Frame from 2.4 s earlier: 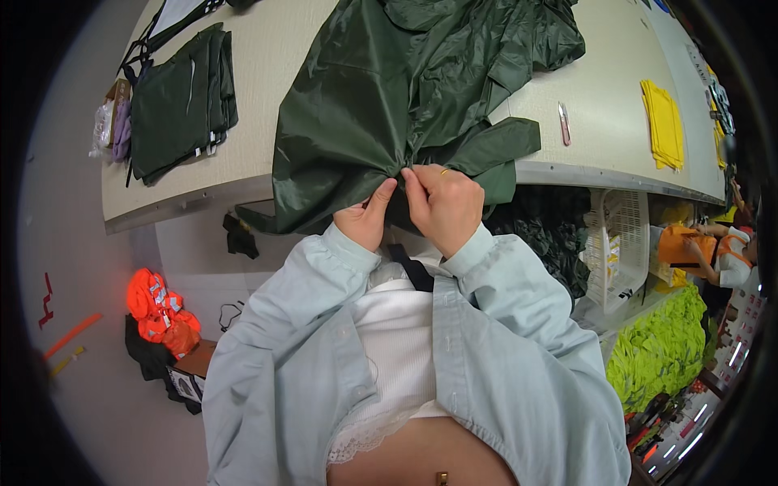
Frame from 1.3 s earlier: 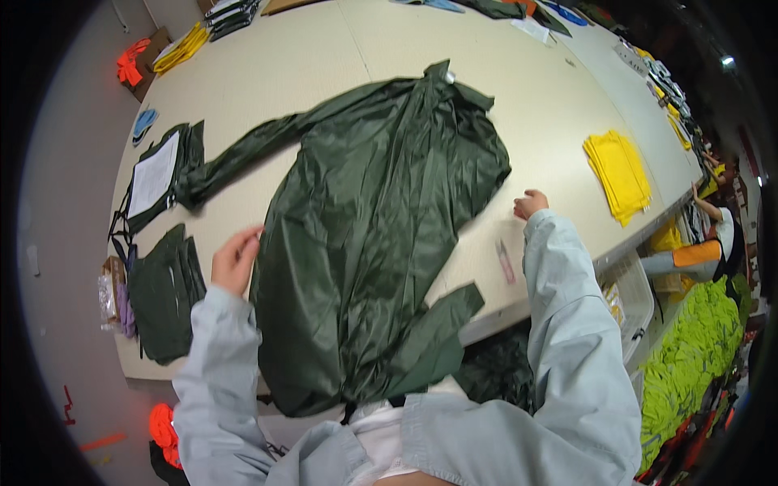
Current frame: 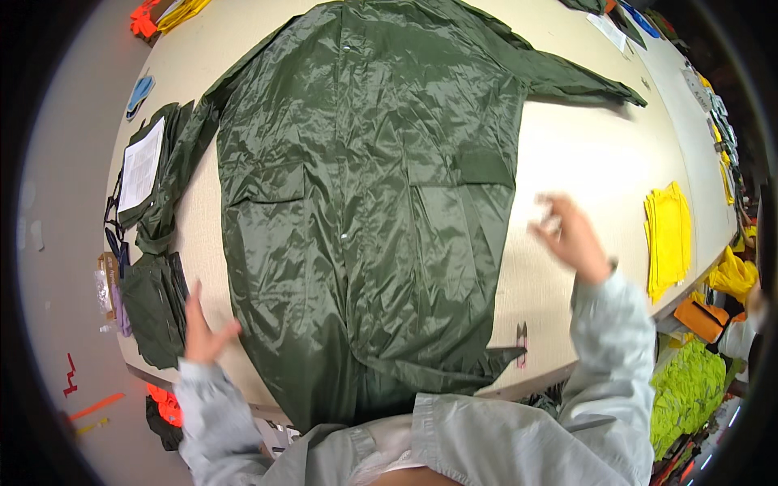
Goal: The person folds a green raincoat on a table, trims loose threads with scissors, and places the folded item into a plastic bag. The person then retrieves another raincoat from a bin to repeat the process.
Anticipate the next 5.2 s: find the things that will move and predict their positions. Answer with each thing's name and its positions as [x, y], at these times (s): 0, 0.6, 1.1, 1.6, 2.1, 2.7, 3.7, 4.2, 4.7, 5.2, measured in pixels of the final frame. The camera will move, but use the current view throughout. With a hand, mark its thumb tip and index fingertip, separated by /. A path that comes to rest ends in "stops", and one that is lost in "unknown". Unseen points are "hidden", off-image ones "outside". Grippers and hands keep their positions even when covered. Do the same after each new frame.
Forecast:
dark green raincoat: [365, 176] [361, 267] [363, 253] [362, 469] [388, 281] [388, 233] [379, 173] [340, 160] [381, 195] [399, 225]
pink-handled thread scissors: [521, 345] [521, 345] [521, 345] hidden hidden hidden [305, 208] [272, 188] [386, 150] [454, 223]
left hand: [236, 327]/[196, 283] [311, 433]/[285, 404] [335, 422]/[311, 405] [214, 484]/[207, 469] [297, 392]/[283, 374] [359, 361]/[338, 324] [256, 178]/[257, 175] [249, 161]/[249, 163] [243, 170]/[246, 174] [308, 217]/[320, 207]
right hand: [532, 229]/[540, 199] [561, 409]/[564, 402] [437, 414]/[456, 387] outside [526, 346]/[546, 335] [552, 263]/[564, 252] [306, 219]/[305, 212] [284, 193]/[273, 175] [378, 159]/[387, 139] [461, 222]/[458, 196]

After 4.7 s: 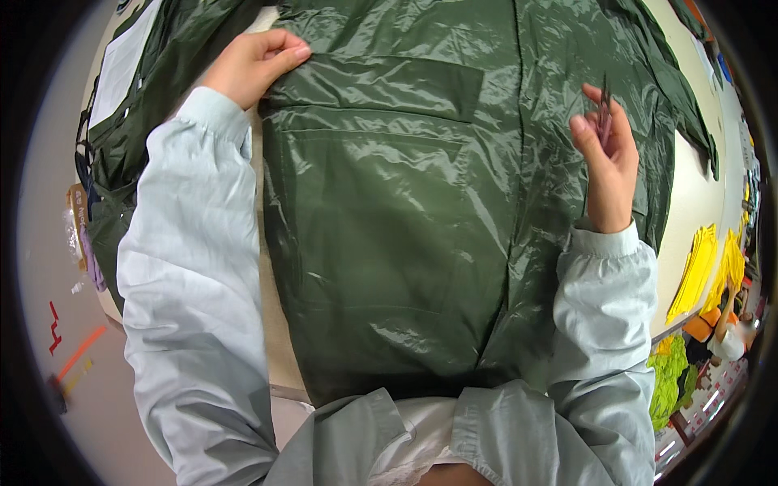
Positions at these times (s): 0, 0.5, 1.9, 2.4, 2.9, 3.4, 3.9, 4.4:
dark green raincoat: [504, 140] [497, 178] [509, 91] [508, 146] [512, 131] [503, 178] [514, 190] [510, 195]
pink-handled thread scissors: [604, 118] [611, 224] [678, 184] [652, 234] [642, 330] outside [533, 474] outside
left hand: [305, 49]/[304, 56] [450, 163]/[487, 159] [584, 120]/[561, 124] [154, 104]/[141, 66] [126, 107]/[118, 92] [472, 438]/[491, 330] outside outside
right hand: [576, 117]/[583, 91] [593, 214]/[605, 187] [654, 173]/[650, 169] [629, 224]/[627, 204] [630, 254]/[626, 232] [497, 440]/[558, 418] [496, 430]/[511, 427] [520, 484]/[528, 482]

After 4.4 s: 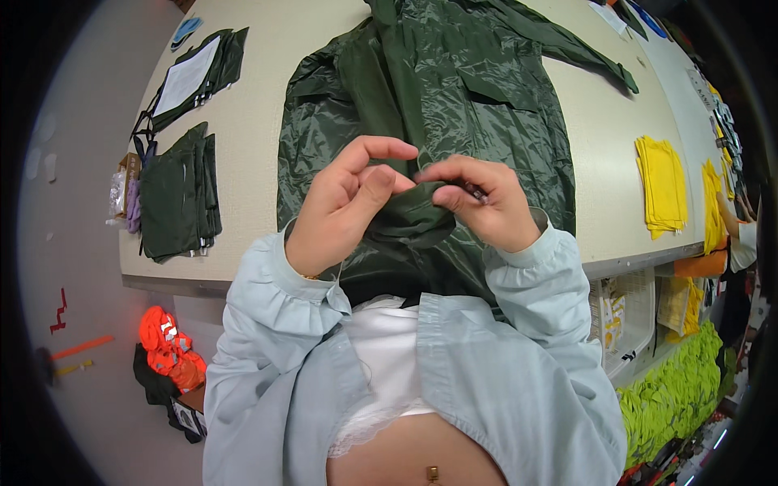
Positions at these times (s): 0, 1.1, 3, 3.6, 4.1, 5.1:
dark green raincoat: [425, 122] [426, 136] [427, 141] stops
pink-handled thread scissors: [475, 192] [516, 250] [524, 276] [524, 278] [493, 210] [481, 212]
left hand: [403, 182]/[402, 148] [439, 199]/[448, 204] [452, 206]/[461, 212] [437, 214]/[448, 214] [445, 220]/[455, 189] [450, 222]/[455, 176]
right hand: [438, 194]/[430, 166] [466, 219]/[468, 201] [480, 248]/[488, 238] [484, 257]/[496, 222] [500, 220]/[496, 183] [500, 223]/[484, 193]

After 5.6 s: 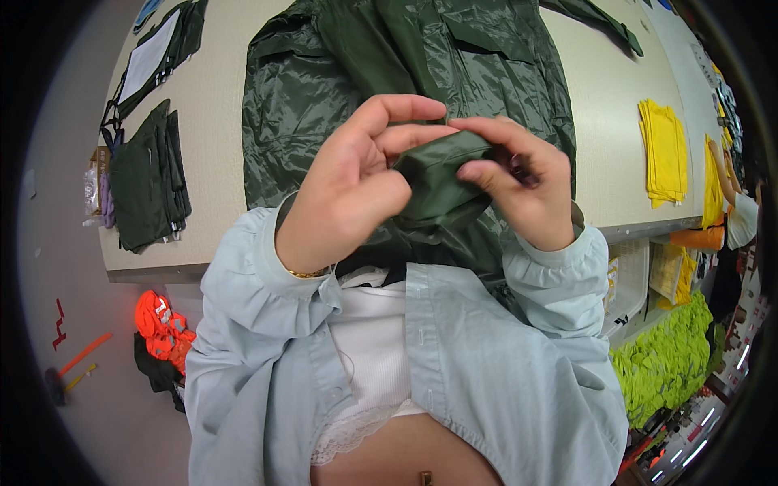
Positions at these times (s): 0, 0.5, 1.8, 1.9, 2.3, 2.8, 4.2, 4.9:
pink-handled thread scissors: [523, 168] [557, 139] [502, 159] [502, 159] [502, 155] [495, 157] [484, 168] [507, 156]
left hand: [393, 192]/[432, 110] [409, 123]/[429, 130] [421, 142]/[408, 127] [422, 143]/[408, 129] [421, 141]/[407, 132] [427, 144]/[412, 134] [437, 161]/[433, 152] [437, 155]/[434, 133]
right hand: [468, 173]/[463, 119] [505, 143]/[497, 111] [513, 172]/[513, 130] [509, 173]/[510, 130] [510, 171]/[512, 127] [499, 172]/[498, 130] [508, 182]/[491, 143] [507, 166]/[502, 126]

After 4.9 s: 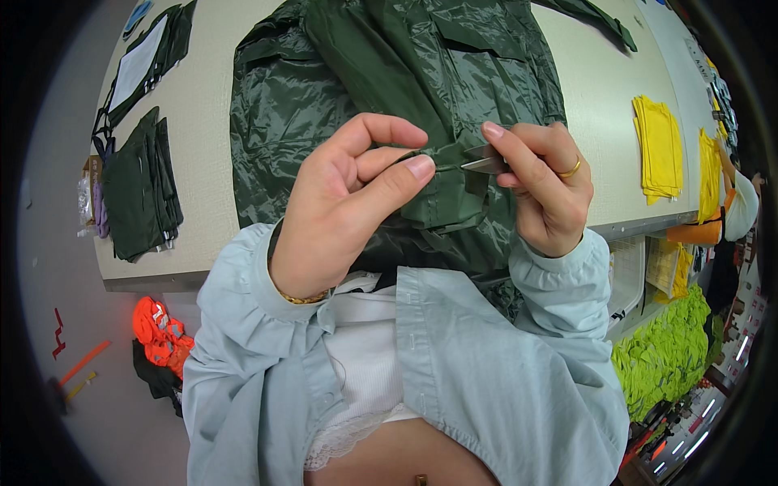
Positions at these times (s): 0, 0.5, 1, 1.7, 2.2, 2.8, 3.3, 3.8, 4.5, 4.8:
dark green raincoat: [400, 91] [397, 93] [398, 84] [388, 68] [373, 76] [370, 74] [362, 88] [388, 80] [440, 35] [395, 75]
pink-handled thread scissors: [495, 162] [486, 171] [508, 178] [488, 106] [484, 96] [501, 129] [485, 136] [513, 117] [440, 79] [512, 27]
left hand: [420, 165]/[418, 141] [426, 171]/[420, 151] [412, 148]/[415, 138] [312, 106]/[346, 66] [196, 130]/[219, 104] [256, 177]/[249, 157] [261, 192]/[310, 137] [340, 248]/[330, 178] [284, 178]/[259, 189] [111, 172]/[112, 169]
right hand: [496, 171]/[489, 132] [491, 176]/[478, 142] [465, 198]/[478, 141] [459, 126]/[448, 103] [453, 76]/[447, 89] [495, 76]/[494, 97] [479, 87]/[477, 93] [499, 97]/[474, 98] [394, 71]/[414, 73] [497, 4]/outside

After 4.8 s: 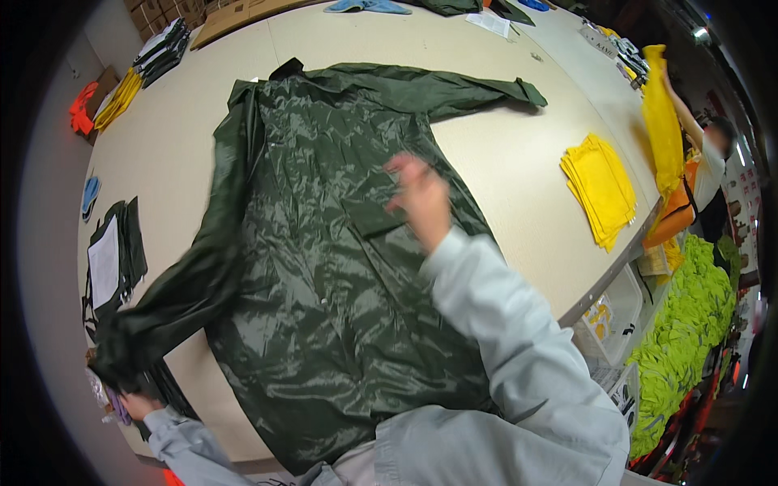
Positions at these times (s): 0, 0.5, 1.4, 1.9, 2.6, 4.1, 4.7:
dark green raincoat: [340, 243] [330, 237] [315, 253] [307, 282] [315, 372] [322, 364] [330, 367]
pink-handled thread scissors: [421, 209] [462, 109] [434, 187] [400, 278] [443, 377] [468, 353] [421, 392]
left hand: [123, 380]/[122, 375] [167, 369]/[160, 366] [252, 313]/[251, 301] [306, 351]/[290, 325] [279, 408]/[288, 402] [332, 436]/[328, 381] [311, 385]/[309, 364]
right hand: [401, 185]/[394, 172] [466, 89]/[466, 80] [369, 279]/[340, 267] [379, 266]/[374, 255] [391, 382]/[392, 371] [449, 348]/[426, 350] [407, 359]/[397, 377]

